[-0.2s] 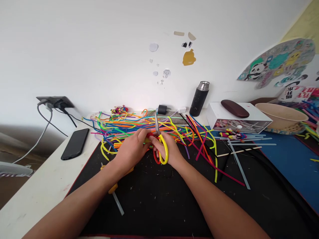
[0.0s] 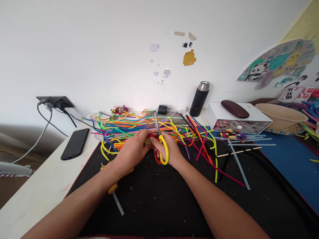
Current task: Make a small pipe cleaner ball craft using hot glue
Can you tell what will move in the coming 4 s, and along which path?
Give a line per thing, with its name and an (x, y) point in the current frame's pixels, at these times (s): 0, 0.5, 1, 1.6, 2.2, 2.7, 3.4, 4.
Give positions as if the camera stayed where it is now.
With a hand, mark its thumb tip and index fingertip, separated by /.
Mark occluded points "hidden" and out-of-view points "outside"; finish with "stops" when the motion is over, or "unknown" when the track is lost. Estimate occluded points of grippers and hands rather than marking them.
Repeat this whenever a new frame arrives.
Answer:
scissors with yellow and red handles: (159, 136) (160, 135) (161, 134) (161, 135) (163, 133) (166, 131) (163, 133) (161, 136)
left hand: (151, 143)/(153, 135) (155, 140)/(153, 133) (151, 131)/(154, 131) (152, 134)/(154, 136) (152, 136)/(155, 139) (147, 132)/(152, 132) (153, 138)/(152, 135) (157, 141)/(155, 139)
right hand: (147, 138)/(152, 139) (147, 139)/(151, 134) (149, 137)/(151, 135) (151, 137)/(153, 136) (153, 134)/(155, 135) (157, 132)/(160, 135) (156, 134)/(158, 137) (153, 137)/(156, 139)

